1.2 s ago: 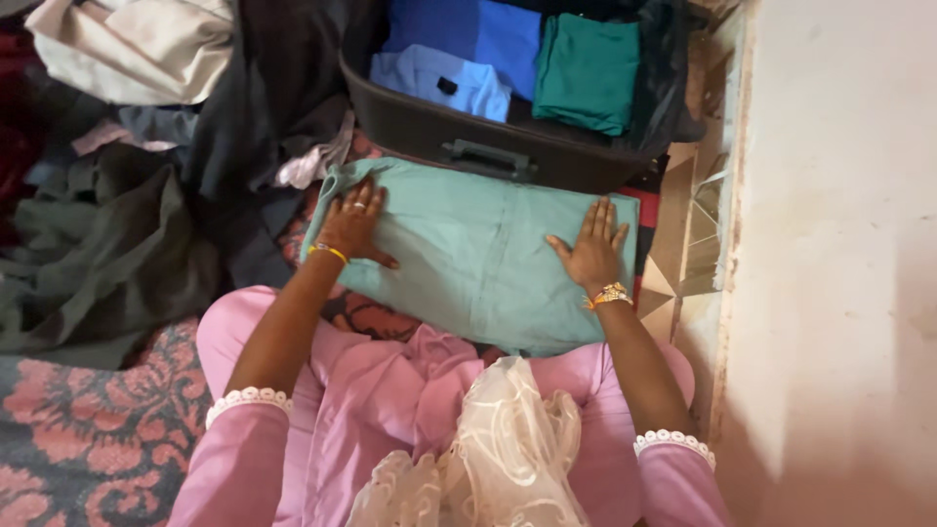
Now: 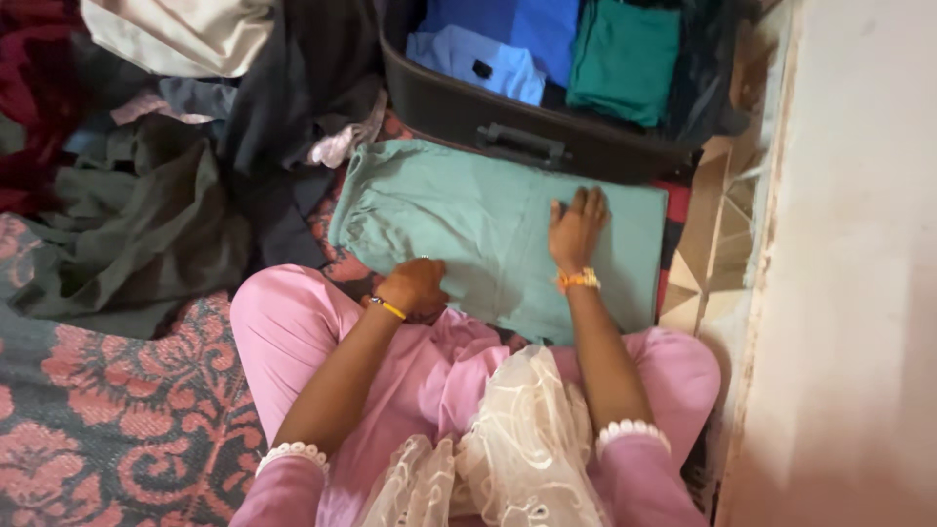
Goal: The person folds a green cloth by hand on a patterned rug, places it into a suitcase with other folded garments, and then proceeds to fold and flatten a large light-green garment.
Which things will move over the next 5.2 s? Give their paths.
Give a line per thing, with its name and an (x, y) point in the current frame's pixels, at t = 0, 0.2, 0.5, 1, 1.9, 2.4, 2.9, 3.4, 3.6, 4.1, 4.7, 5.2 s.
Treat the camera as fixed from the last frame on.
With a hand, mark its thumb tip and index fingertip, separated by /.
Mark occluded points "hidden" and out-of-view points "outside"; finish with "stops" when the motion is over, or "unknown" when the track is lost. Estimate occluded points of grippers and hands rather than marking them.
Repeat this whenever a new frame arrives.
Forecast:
left hand: (440, 298)/(435, 280) (445, 300)/(439, 273) (442, 299)/(438, 270) (450, 291)/(441, 269) (444, 303)/(441, 283) (413, 248)/(389, 235) (379, 248)/(335, 236) (369, 235)/(335, 231) (368, 244)/(361, 249) (374, 248)/(362, 249) (364, 249)/(358, 249) (354, 225)/(351, 226)
right hand: (549, 200)/(577, 183) (510, 201)/(548, 177) (449, 238)/(470, 201) (646, 209)/(642, 213) (636, 217)/(677, 199) (601, 275)/(631, 243) (634, 320)/(666, 329) (629, 323)/(660, 312) (629, 325)/(659, 313) (629, 328)/(654, 323) (633, 310)/(651, 308) (648, 303)/(657, 291)

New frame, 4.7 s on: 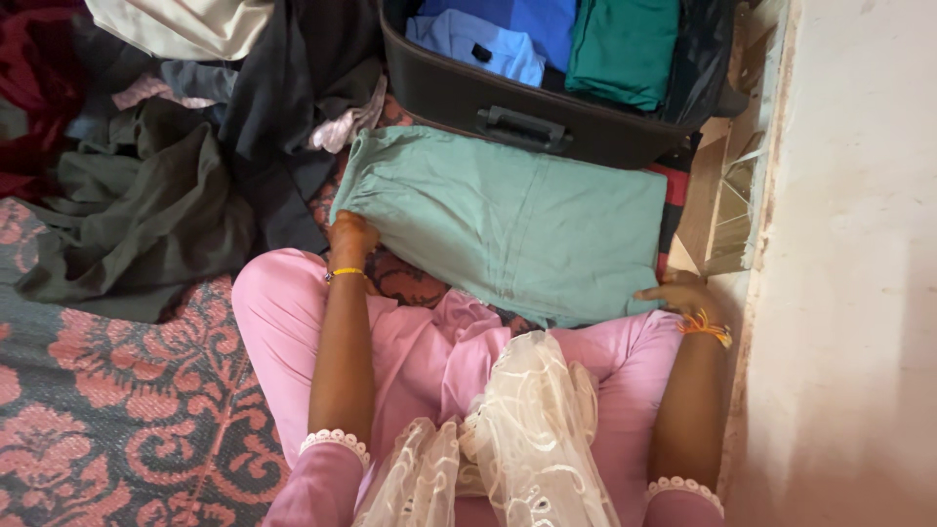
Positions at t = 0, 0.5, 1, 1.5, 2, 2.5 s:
left hand: (367, 233)/(361, 233) (357, 209)/(354, 210) (362, 216)/(365, 215) (376, 218)/(373, 213) (363, 247)/(364, 228) (390, 260)/(397, 228)
right hand: (637, 294)/(655, 292) (653, 286)/(662, 274) (637, 318)/(649, 299) (661, 309)/(652, 289) (671, 297)/(667, 297) (662, 314)/(668, 312)

